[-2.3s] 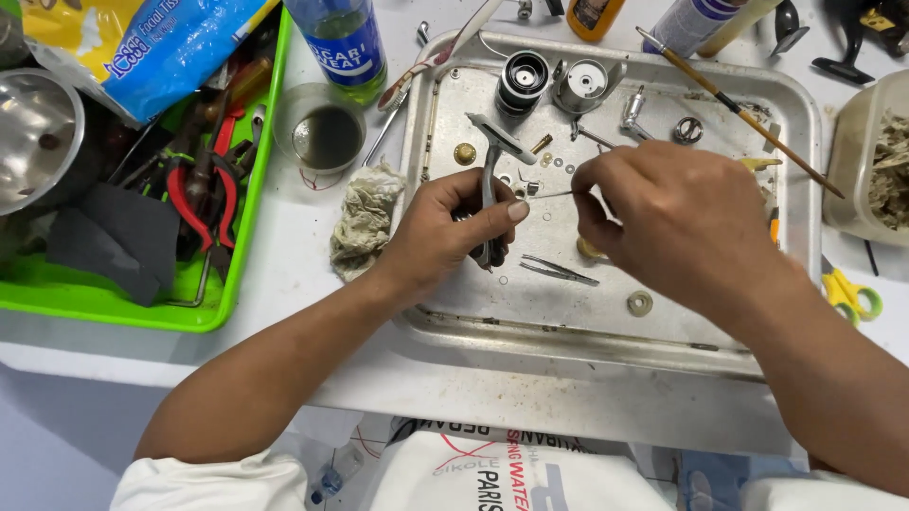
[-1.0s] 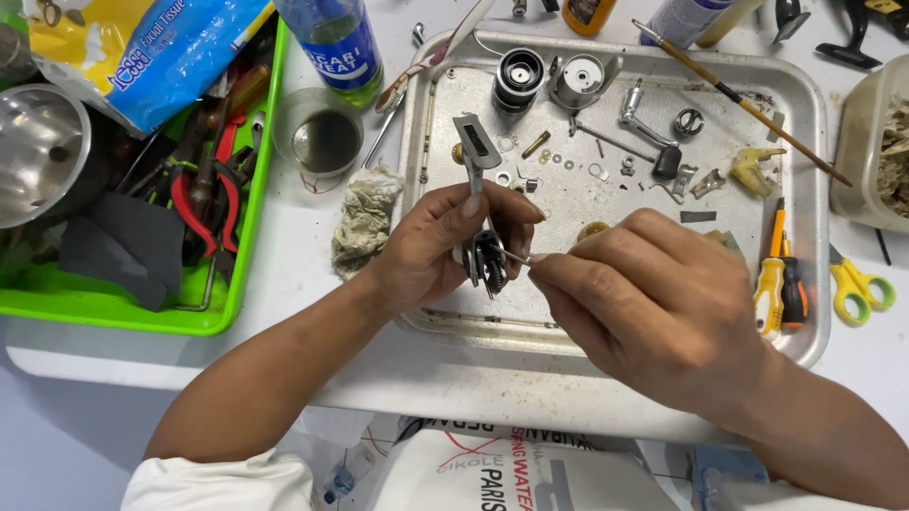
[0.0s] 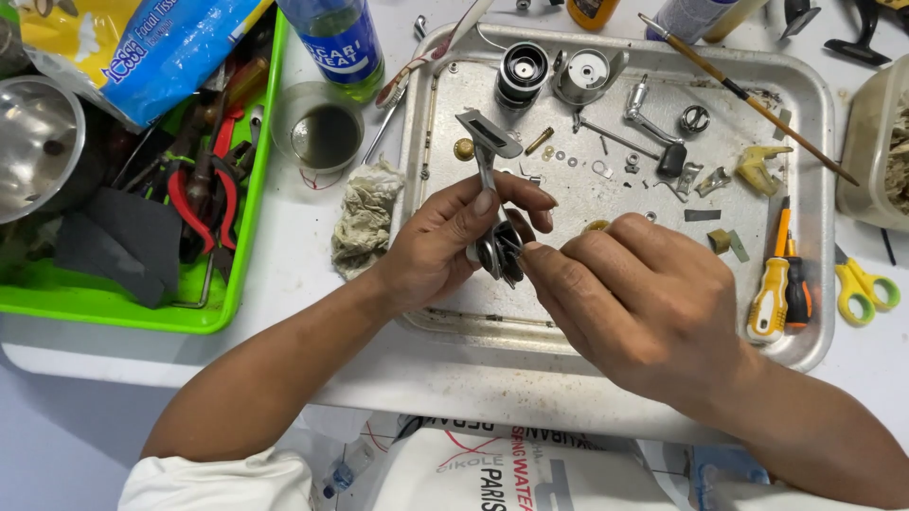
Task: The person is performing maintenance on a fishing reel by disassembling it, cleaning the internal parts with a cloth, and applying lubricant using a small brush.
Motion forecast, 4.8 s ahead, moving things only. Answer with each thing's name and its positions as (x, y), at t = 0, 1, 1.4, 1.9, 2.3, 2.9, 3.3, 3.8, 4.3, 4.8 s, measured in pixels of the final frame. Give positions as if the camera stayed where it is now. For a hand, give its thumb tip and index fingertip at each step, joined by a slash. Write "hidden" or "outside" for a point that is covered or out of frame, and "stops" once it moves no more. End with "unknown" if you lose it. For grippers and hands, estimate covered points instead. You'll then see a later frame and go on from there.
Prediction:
silver fishing reel body: (494, 220) (504, 209) (507, 211) (505, 208) (486, 232) (476, 258) (468, 252) (481, 267) (510, 259) (519, 242)
thin metal pin: (516, 241) (533, 231) (544, 231) (544, 227) (545, 237) (549, 237) (553, 237) (553, 241) (558, 233) (556, 228)
left hand: (488, 197)/(544, 203) (510, 252)/(533, 178) (516, 256)/(532, 199) (519, 250)/(532, 197) (516, 257)/(539, 209) (520, 267)/(537, 233) (516, 263)/(526, 230) (509, 266)/(536, 239) (511, 267)/(525, 216) (522, 256)/(521, 193)
right hand: (530, 255)/(537, 256) (547, 234)/(564, 236) (560, 228)/(587, 243) (562, 231)/(571, 235) (558, 234)/(576, 249) (559, 240)/(579, 257) (575, 249)/(584, 232) (570, 244)/(576, 242) (572, 243)/(578, 232) (587, 232)/(581, 224)

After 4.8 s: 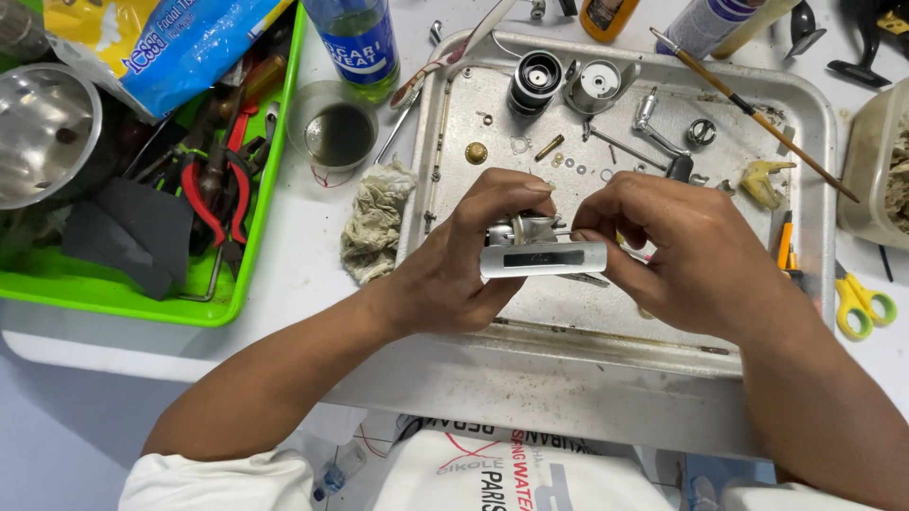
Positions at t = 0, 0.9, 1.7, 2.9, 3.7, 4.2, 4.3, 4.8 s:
silver fishing reel body: (528, 244) (512, 198) (509, 171) (516, 208) (536, 229) (547, 209) (552, 214) (559, 229)
left hand: (530, 258)/(534, 196) (530, 241)/(518, 170) (517, 205)/(510, 128) (465, 184)/(523, 182) (500, 272)/(545, 206) (513, 242)/(528, 168) (519, 251)/(532, 174) (530, 274)/(548, 219)
right hand: (592, 237)/(587, 230) (607, 218)/(613, 197) (576, 212)/(581, 191) (557, 189)/(555, 175) (580, 162)/(576, 148) (621, 145)/(619, 151) (632, 143)/(624, 160) (626, 172)/(658, 213)

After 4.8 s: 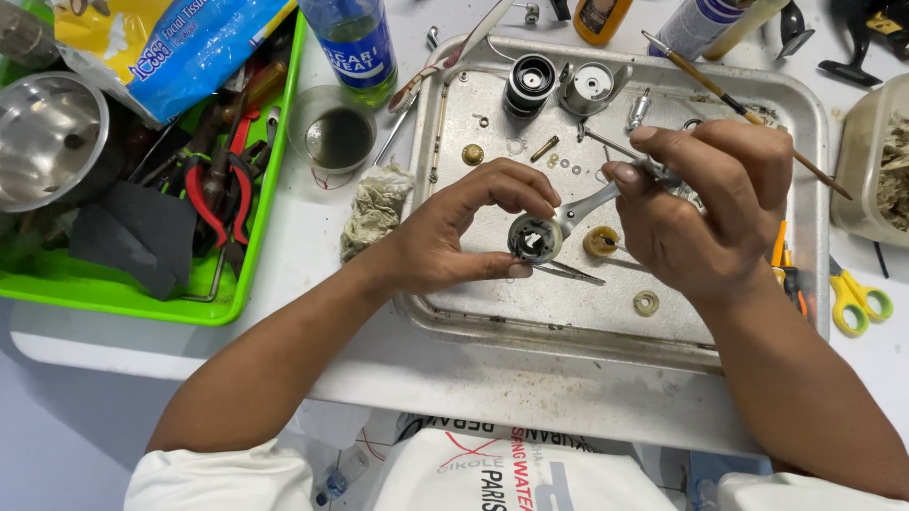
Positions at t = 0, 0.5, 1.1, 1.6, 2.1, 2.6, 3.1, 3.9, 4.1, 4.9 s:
silver fishing reel body: (557, 224) (557, 233) (538, 182) (527, 174) (507, 142) (519, 141) (512, 148) (440, 101) stops
left hand: (529, 269)/(546, 214) (535, 284)/(554, 231) (503, 187)/(514, 153) (495, 172)/(496, 152) (476, 156)/(469, 120) (493, 168)/(492, 118) (488, 180)/(490, 103) (428, 139)/(418, 56) stops
right hand: (621, 167)/(654, 207) (606, 162)/(636, 200) (590, 150)/(598, 142) (576, 150)/(590, 97) (755, 76)/(747, 125) (797, 171)/(785, 169) (802, 146)/(806, 130) (733, 186)/(731, 163) (722, 202)/(727, 185) (707, 223)/(719, 203)

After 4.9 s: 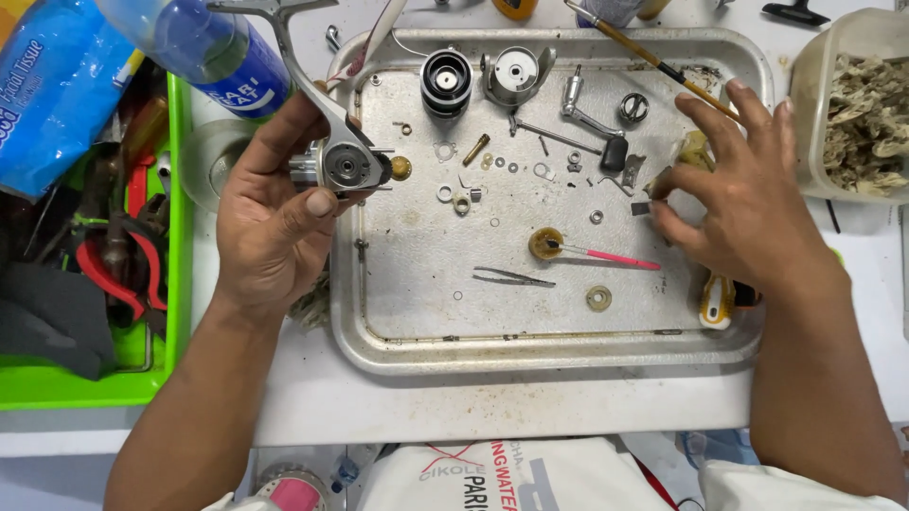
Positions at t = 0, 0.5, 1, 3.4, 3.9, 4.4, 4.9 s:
silver fishing reel body: (341, 145) (334, 143) (314, 143) (292, 132) (289, 131) (291, 132) (298, 134)
black and silver reel spool: (445, 82) (445, 82) (445, 82) hidden (431, 108) (424, 121) (424, 121)
reel crank handle with black knob: (591, 124) (596, 119) (571, 104) (551, 165) stops
left hand: (328, 201)/(309, 100) (319, 199)/(297, 93) (300, 202)/(270, 84) (283, 189)/(238, 75) (279, 186)/(235, 74) (281, 185)/(237, 77) (284, 190)/(243, 78)
right hand: (656, 215)/(667, 191) (608, 171)/(631, 125) (572, 157)/(595, 145) unknown

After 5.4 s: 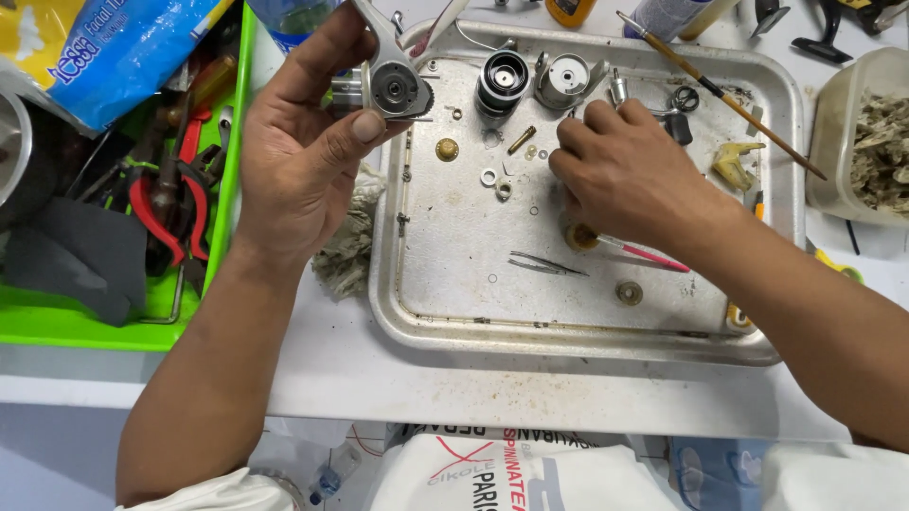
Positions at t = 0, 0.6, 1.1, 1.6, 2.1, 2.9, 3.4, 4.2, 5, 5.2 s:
silver fishing reel body: (392, 77) (391, 76) (391, 74) (444, 124) (428, 133) (415, 132) (413, 133) (412, 129) (438, 156) (463, 184)
small metal nut: (503, 190) (501, 193) (464, 164) (463, 176) (463, 176) (463, 176) (463, 176) (463, 176) hidden hidden
small metal bushing: hidden hidden hidden (561, 187) (561, 187) (513, 174) hidden hidden (510, 155) (513, 175)
left hand: (376, 124)/(349, 21) (376, 123)/(346, 17) (376, 122)/(348, 16) (426, 153)/(430, 76) (416, 145)/(427, 101) (429, 140)/(422, 107) (431, 137)/(429, 101) (427, 137)/(429, 98) (465, 165)/(444, 156) (492, 188)/(488, 178)
right hand: (567, 193)/(575, 169) (501, 198)/(526, 181) (465, 176)/(475, 153) (634, 145)/(639, 142) (637, 218)/(643, 207) (511, 187)/(512, 168) (503, 172)/(502, 183) (498, 165)/(501, 180) (522, 162)/(519, 150) (515, 180)/(526, 174)

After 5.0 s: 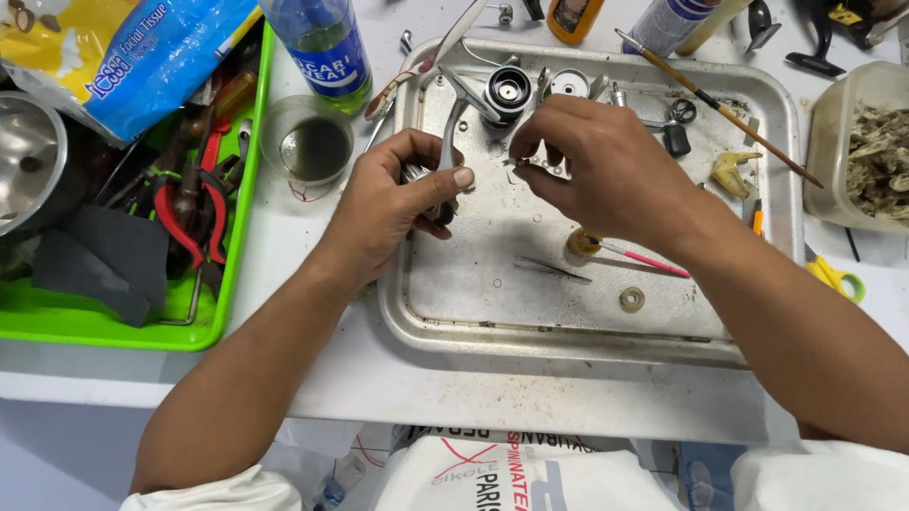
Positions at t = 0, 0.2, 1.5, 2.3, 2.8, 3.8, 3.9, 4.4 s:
silver fishing reel body: (443, 163) (467, 190) (483, 196) (487, 193) (483, 197) (484, 194) (481, 196) (458, 184)
small metal bushing: (513, 163) (515, 182) (516, 205) (515, 204) (511, 204) (507, 205) (505, 204) (518, 218)
left hand: (469, 172)/(449, 163) (495, 193)/(491, 184) (516, 216)/(509, 202) (519, 214)/(512, 201) (511, 214)/(505, 200) (510, 219)/(506, 207) (510, 217)/(504, 204) (486, 182)/(485, 176)
right hand: (524, 169)/(521, 158) (517, 186)/(527, 180) (527, 220)/(522, 205) (524, 210)/(521, 203) (520, 212)/(521, 205) (516, 219)/(519, 198) (513, 215)/(516, 195) (525, 224)/(522, 211)

